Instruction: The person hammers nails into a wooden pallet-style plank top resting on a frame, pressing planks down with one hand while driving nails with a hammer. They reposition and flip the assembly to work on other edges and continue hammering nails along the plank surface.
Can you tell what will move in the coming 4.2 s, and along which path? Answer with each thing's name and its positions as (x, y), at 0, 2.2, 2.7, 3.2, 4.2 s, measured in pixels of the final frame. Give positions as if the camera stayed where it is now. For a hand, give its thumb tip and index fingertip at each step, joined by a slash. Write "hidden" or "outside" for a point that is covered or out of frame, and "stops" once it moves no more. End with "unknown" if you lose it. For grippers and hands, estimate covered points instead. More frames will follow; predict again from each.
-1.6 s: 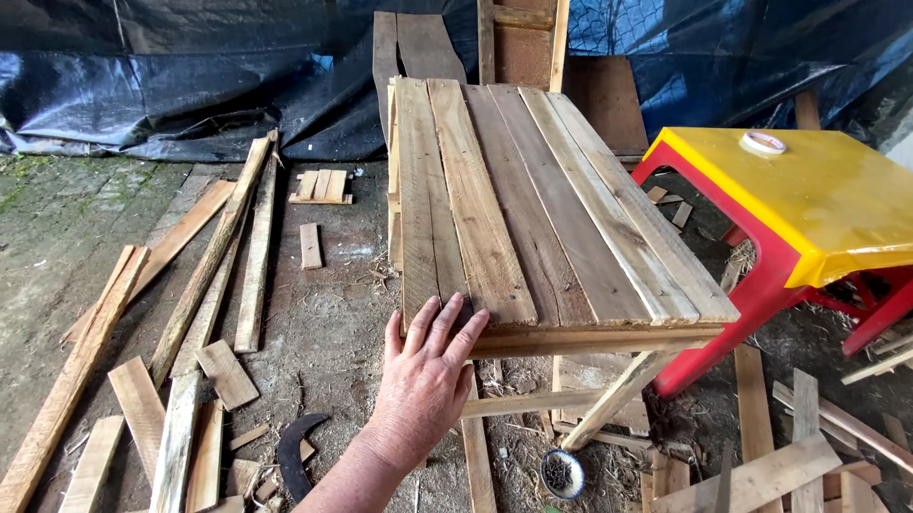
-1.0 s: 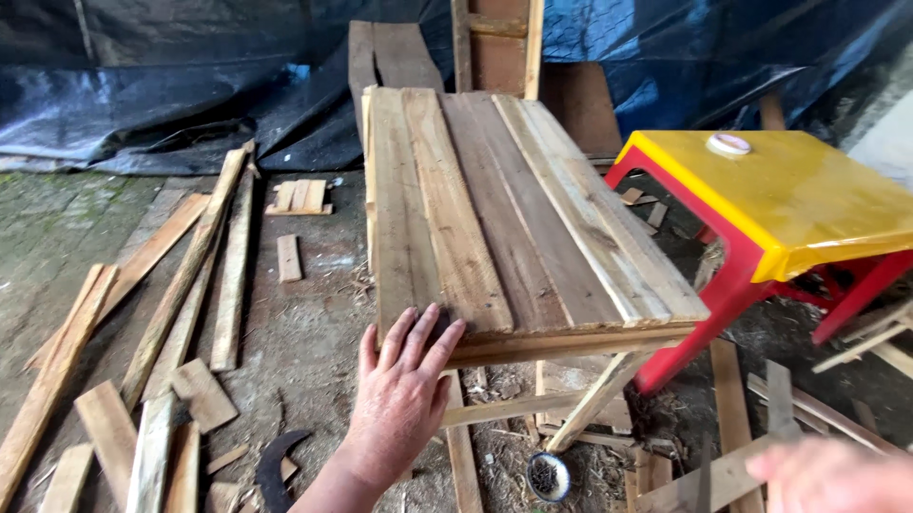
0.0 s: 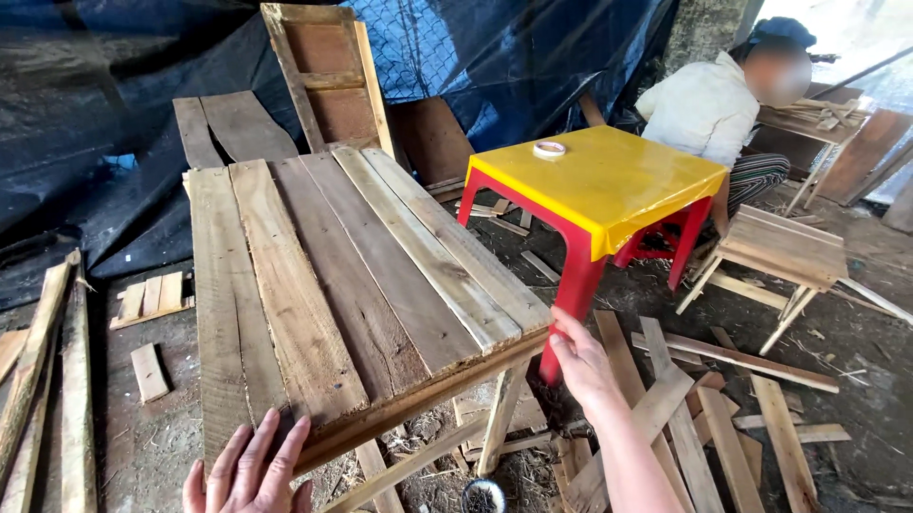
claw hammer: hidden hidden hidden (727, 365) (570, 319)
left hand: (317, 471)/(299, 418) (321, 473)/(312, 416) (315, 465)/(304, 415) (318, 459)/(308, 420) (306, 445)/(312, 420)

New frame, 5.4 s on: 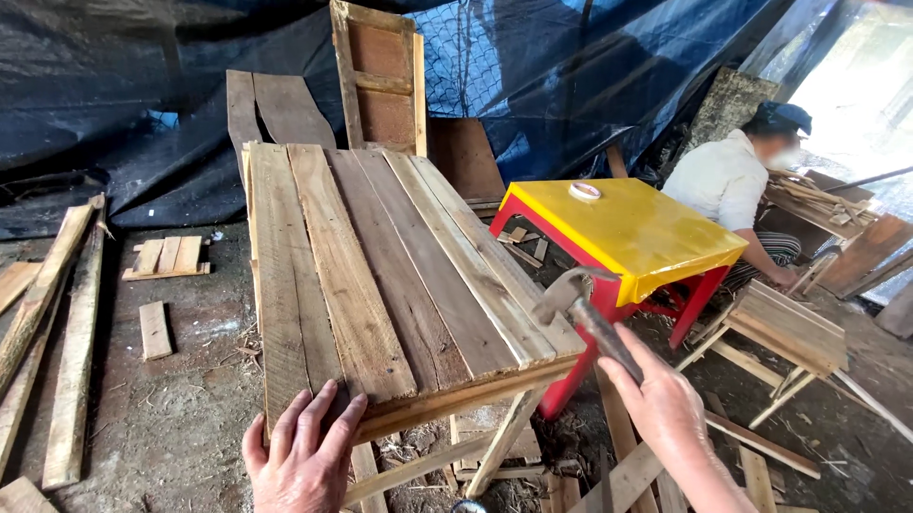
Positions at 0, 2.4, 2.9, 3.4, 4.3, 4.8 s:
wooden plank-top table: (388, 271) (388, 271) (391, 272) (386, 270) (349, 264) (349, 265)
left hand: (341, 420)/(356, 393) (335, 421)/(344, 391) (333, 442)/(354, 393) (252, 362)/(278, 368) (132, 340)/(159, 340) (132, 355)/(133, 345)

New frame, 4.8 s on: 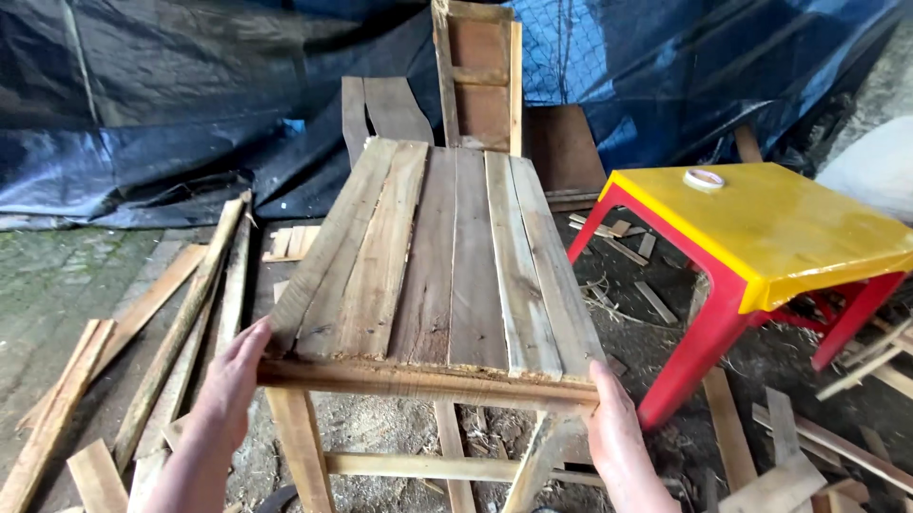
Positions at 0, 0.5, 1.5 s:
wooden plank-top table: (442, 256) (443, 259) (443, 282)
left hand: (267, 326)/(268, 317) (270, 328)/(273, 317) (312, 318)/(304, 294)
right hand: (595, 365)/(596, 360) (591, 361)/(596, 356) (582, 409)/(550, 391)

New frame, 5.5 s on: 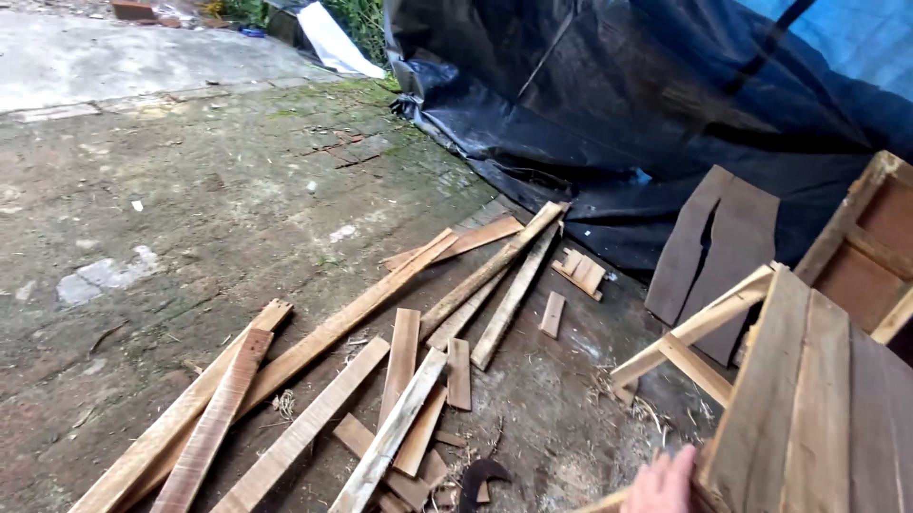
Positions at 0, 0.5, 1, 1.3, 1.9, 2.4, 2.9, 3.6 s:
wooden plank-top table: (842, 420) (853, 422) (871, 482) (884, 496) (861, 484) (873, 497) outside outside
left hand: (721, 480)/(683, 440) (713, 458)/(691, 441) (716, 421)/(699, 425) (715, 419)/(693, 418) (726, 362)/(692, 369) (721, 380)/(694, 378) (752, 402)/(721, 399) (775, 420)/(758, 424)

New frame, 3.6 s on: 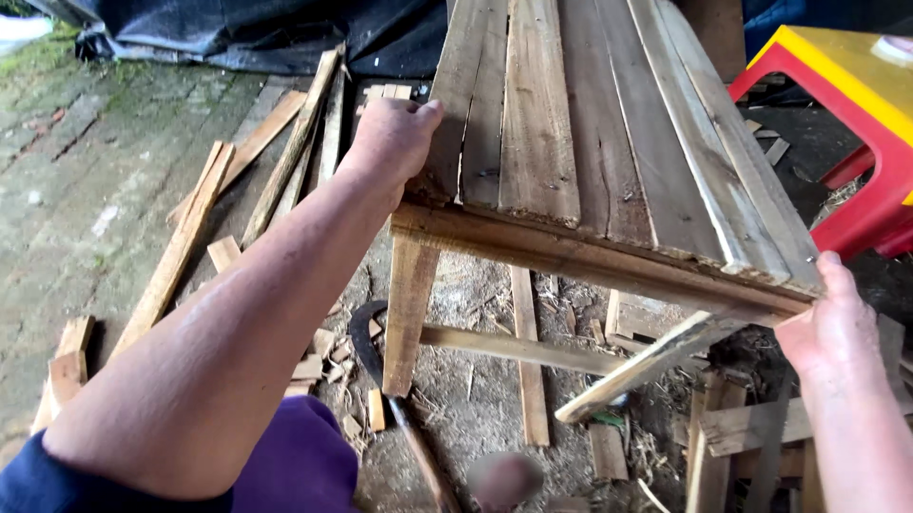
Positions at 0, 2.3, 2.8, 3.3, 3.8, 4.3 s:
wooden plank-top table: (592, 128) (452, 73) (443, 73) (525, 110) (572, 119) (575, 122)
left hand: (436, 110)/(416, 124) (414, 167)/(431, 159) (402, 165)/(421, 148) (423, 156)/(421, 132) (632, 286)/(680, 249) (518, 197)/(538, 134)

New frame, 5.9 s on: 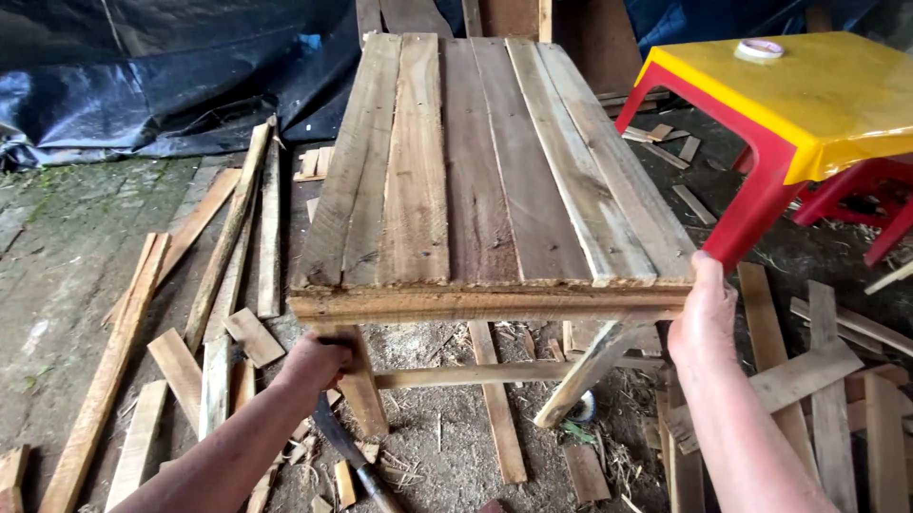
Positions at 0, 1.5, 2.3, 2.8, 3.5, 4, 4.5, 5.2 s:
wooden plank-top table: (478, 164) (456, 166) (448, 179) (460, 181) (458, 175) (457, 175) (456, 185) (456, 185)
left hand: (347, 358)/(350, 352) (497, 299)/(564, 265) (497, 300)/(559, 275) (496, 308)/(561, 282) (509, 334)/(550, 278) (592, 335)/(566, 272) (627, 305)/(636, 253) (630, 297)/(657, 267)
right hand: (696, 250)/(698, 263) (557, 400)/(584, 382) (549, 395)/(580, 386) (724, 271)/(692, 271) (670, 275)/(665, 276) (664, 273)/(663, 279) (692, 275)/(667, 262) (611, 430)/(611, 424)

